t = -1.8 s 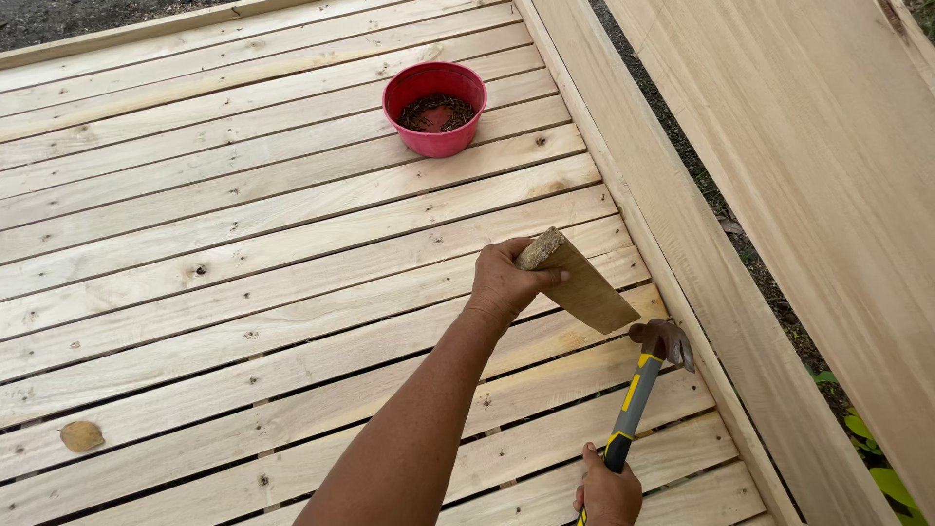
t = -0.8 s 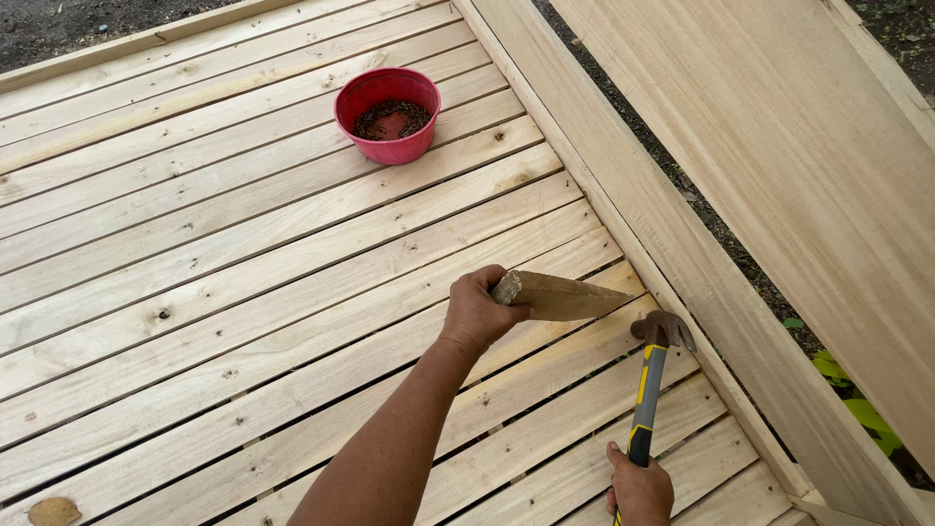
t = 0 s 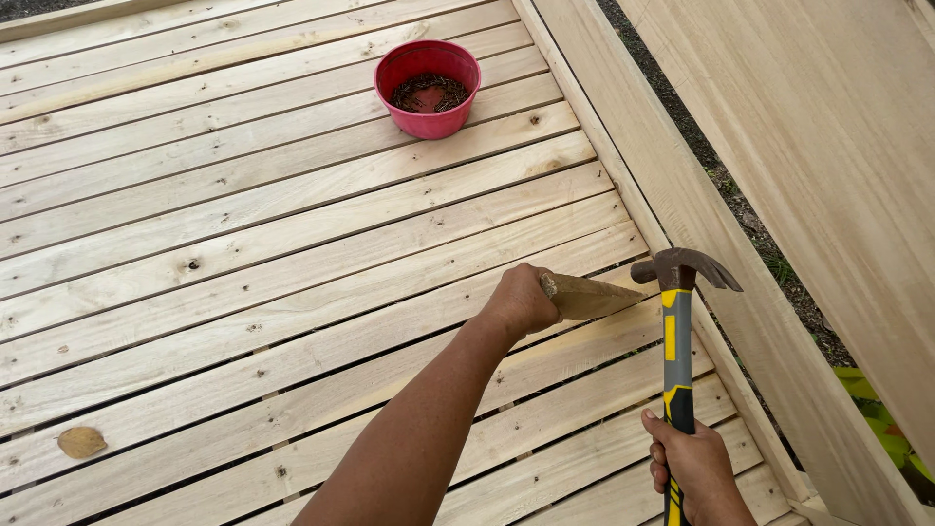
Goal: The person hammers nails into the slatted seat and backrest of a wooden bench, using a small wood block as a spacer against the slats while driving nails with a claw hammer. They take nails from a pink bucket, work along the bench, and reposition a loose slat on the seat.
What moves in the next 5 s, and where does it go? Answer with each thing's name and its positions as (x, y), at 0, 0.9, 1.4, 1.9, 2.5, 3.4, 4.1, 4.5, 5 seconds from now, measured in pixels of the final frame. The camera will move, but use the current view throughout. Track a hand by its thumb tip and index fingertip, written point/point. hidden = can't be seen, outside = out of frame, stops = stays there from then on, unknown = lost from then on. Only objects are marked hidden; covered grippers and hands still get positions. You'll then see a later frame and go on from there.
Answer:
yellow and grey claw hammer: (678, 380) (683, 389) (671, 384) (676, 385) (671, 375) (687, 360) (662, 341) (690, 326) (681, 331)
left hand: (556, 316)/(557, 296) (577, 316)/(579, 304) (575, 314)/(578, 301) (559, 311)/(570, 300) (549, 313)/(556, 308) (553, 309)/(565, 297) stops
right hand: (644, 415)/(657, 437) (657, 436)/(684, 457) (647, 434)/(671, 453) (654, 432)/(671, 445) (652, 427)/(667, 437) (672, 407)/(695, 426) (671, 376)/(687, 387) stops

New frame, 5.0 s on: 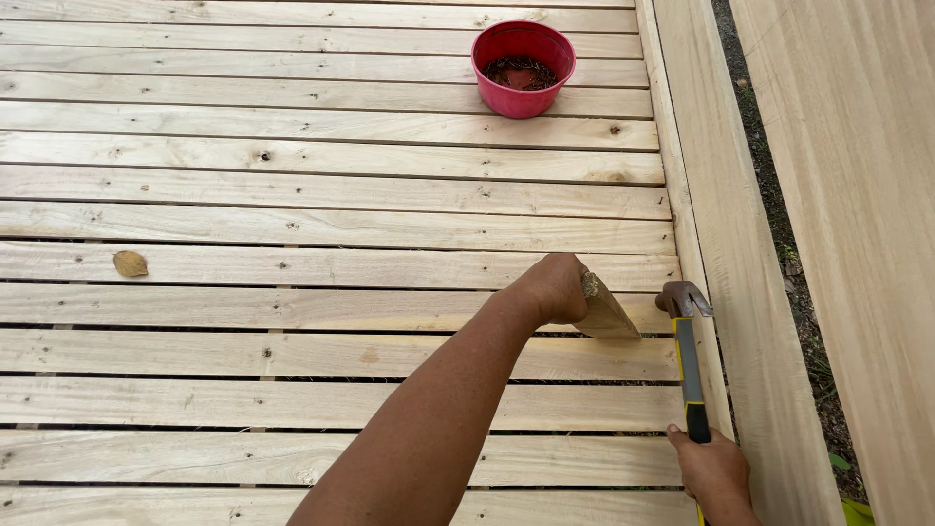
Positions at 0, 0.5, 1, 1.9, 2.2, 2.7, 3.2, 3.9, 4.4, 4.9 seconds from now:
yellow and grey claw hammer: (692, 393) (693, 404) (700, 404) (731, 380) (698, 398) (689, 400) (709, 392) (696, 396) (696, 406) (732, 391)
right hand: (668, 426)/(684, 450) (669, 436)/(678, 458) (671, 423)/(684, 445) (688, 399)/(695, 423) (667, 418)/(679, 440) (658, 425)/(669, 444) (678, 417)/(686, 436) (660, 417)/(673, 439) (658, 430)/(667, 445) (688, 412)/(698, 433)

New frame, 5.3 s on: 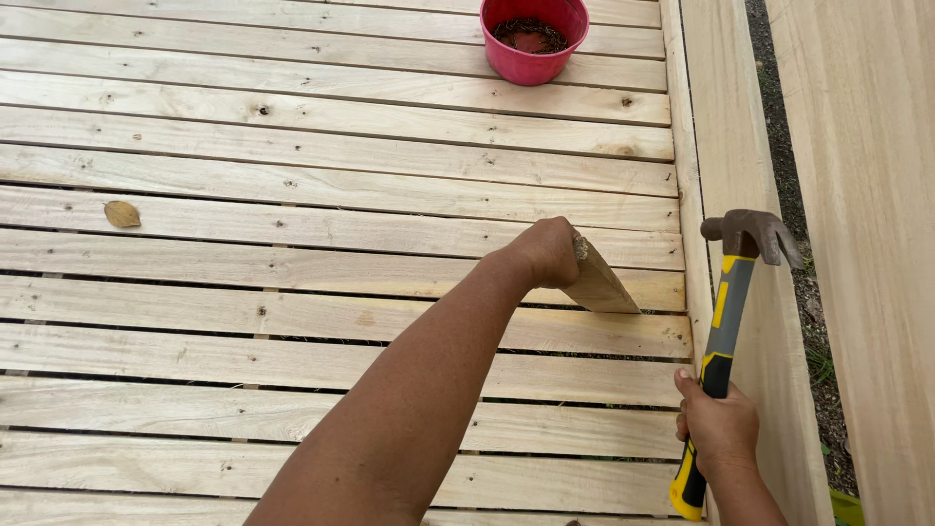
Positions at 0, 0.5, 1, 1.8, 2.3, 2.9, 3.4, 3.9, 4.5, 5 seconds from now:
yellow and grey claw hammer: (719, 355) (688, 384) (690, 383) (687, 383) (675, 366) (674, 363) (655, 361) (653, 359) (655, 355) (640, 363)
small wood block: (596, 279) (595, 281) (584, 284) (581, 243) (596, 241) (592, 240) (586, 241) (597, 241) stops
left hand: (560, 271)/(570, 263) (560, 274)/(576, 267) (552, 294)/(565, 273) (548, 262)/(556, 234) (556, 240)/(573, 231) (552, 234)/(566, 232) (553, 242)/(568, 236) (563, 235)/(576, 229) stops
right hand: (677, 374)/(686, 395) (653, 410)/(656, 421) (656, 417)/(665, 431) (652, 412)/(660, 425) (645, 394)/(655, 414) (635, 385)/(652, 402) (613, 385)/(630, 398) (616, 391)/(627, 400) (616, 377)/(633, 391) (600, 386)/(617, 398)

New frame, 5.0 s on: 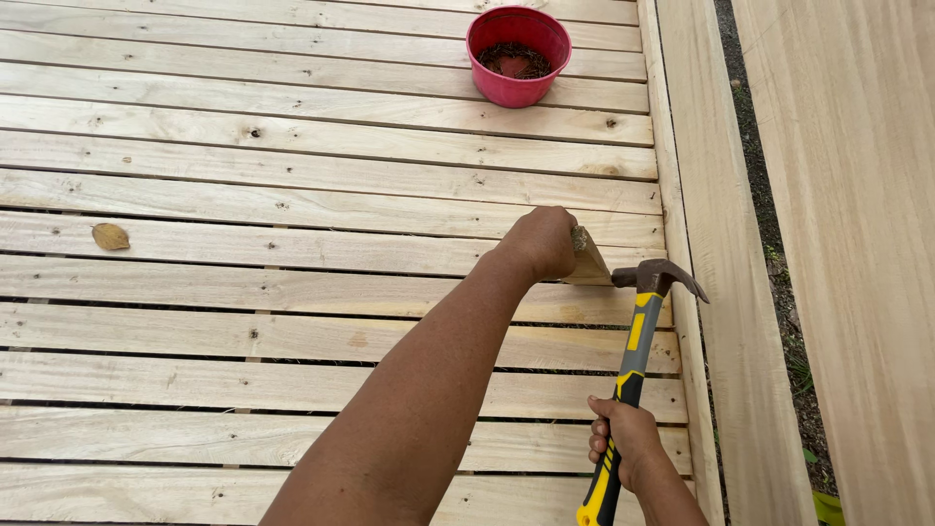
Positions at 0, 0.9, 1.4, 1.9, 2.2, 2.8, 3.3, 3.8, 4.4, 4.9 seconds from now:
yellow and grey claw hammer: (630, 377) (681, 346) (707, 322) (692, 334) (691, 336) (698, 328) (697, 338) (651, 351) (647, 348) (637, 327)
small wood block: (586, 259) (586, 260) (585, 258) (586, 257) (585, 259) (583, 257) (581, 258) (580, 256) (559, 258) (579, 255)
left hand: (554, 259)/(567, 249) (554, 258)/(567, 249) (555, 254)/(567, 250) (554, 253)/(567, 252) (556, 252)/(567, 248) (553, 251)/(566, 246) (549, 252)/(563, 246) (550, 251)/(562, 243) (519, 266)/(533, 244) (559, 261)/(569, 248)
right hand: (591, 400)/(608, 412) (655, 370)/(669, 391) (668, 343)/(675, 368) (657, 356)/(667, 383) (661, 358)/(673, 376) (665, 346)/(677, 362) (664, 358)/(675, 377) (618, 374)/(625, 384) (620, 376)/(628, 390) (607, 343)/(616, 357)

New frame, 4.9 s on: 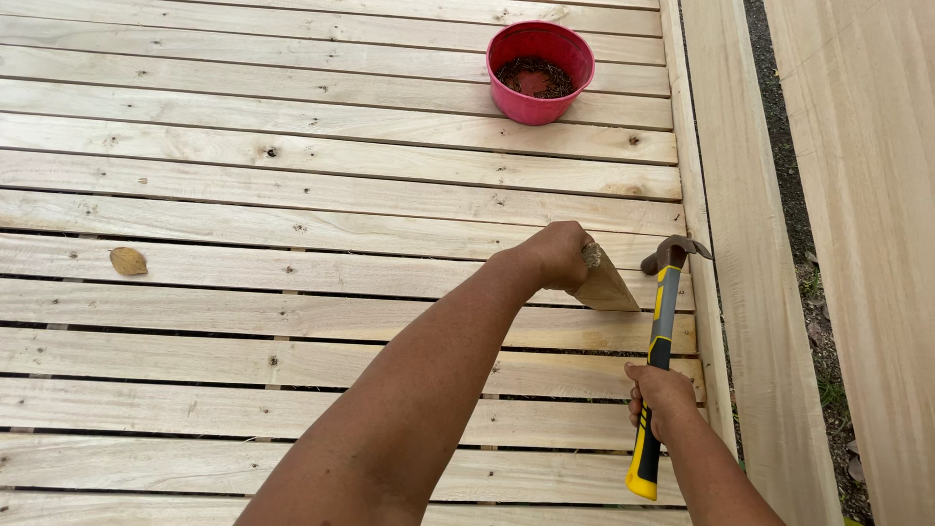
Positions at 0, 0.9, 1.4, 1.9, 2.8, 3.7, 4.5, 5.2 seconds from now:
yellow and grey claw hammer: (657, 349) (661, 355) (661, 354) (661, 354) (666, 340) (694, 345) (784, 293) outside
small wood block: (602, 281) (651, 294) (637, 282) (602, 238) (582, 237) (623, 224) (616, 225) (615, 226)
left hand: (581, 286)/(591, 272) (627, 306)/(630, 294) (621, 297)/(618, 285) (577, 238)/(589, 225) (548, 231)/(561, 221) (627, 235)/(599, 184) (627, 236)/(576, 164) (626, 237)/(573, 167)
right hand: (626, 365)/(635, 379) (630, 376)/(640, 391) (633, 380)/(642, 392) (632, 378)/(641, 392) (624, 354)/(631, 363) (656, 377)/(668, 399) (734, 340)/(754, 364) (819, 301)/(833, 322)

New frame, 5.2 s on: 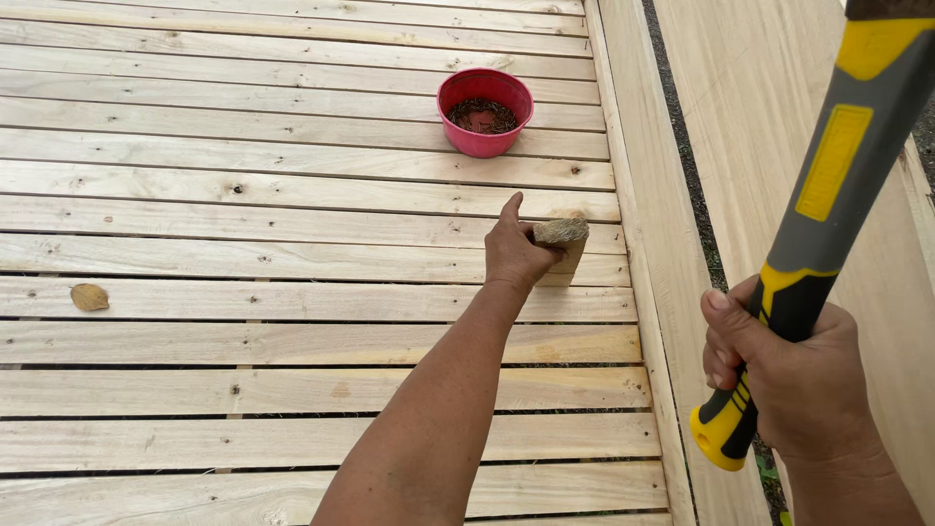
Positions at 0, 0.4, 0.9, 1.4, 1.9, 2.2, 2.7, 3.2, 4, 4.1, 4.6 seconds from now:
yellow and grey claw hammer: (799, 263) (659, 344) (600, 419) (596, 369) (530, 393) (565, 369) (594, 402) (735, 295) (773, 289) (660, 353) (780, 280)
small wood block: (560, 247) (559, 252) (562, 251) (575, 248) (590, 247) (588, 248) (585, 249) (578, 248) stops
left hand: (569, 256)/(520, 195) (568, 257)/(546, 218) (573, 241)/(566, 226) (595, 238)/(564, 237) (605, 244)/(571, 237) (601, 244)/(570, 238) (580, 256)/(570, 235) (579, 260)/(559, 236) (580, 262)/(559, 242) stops
right hand: (709, 300)/(723, 317) (633, 386)/(656, 409) (607, 454)/(626, 466) (610, 392)/(609, 381) (551, 417)/(554, 405) (590, 393)/(588, 383) (576, 441)/(589, 452) (663, 332)/(678, 350) (675, 329)/(689, 350) (633, 389)/(659, 410) (696, 326)/(708, 345)

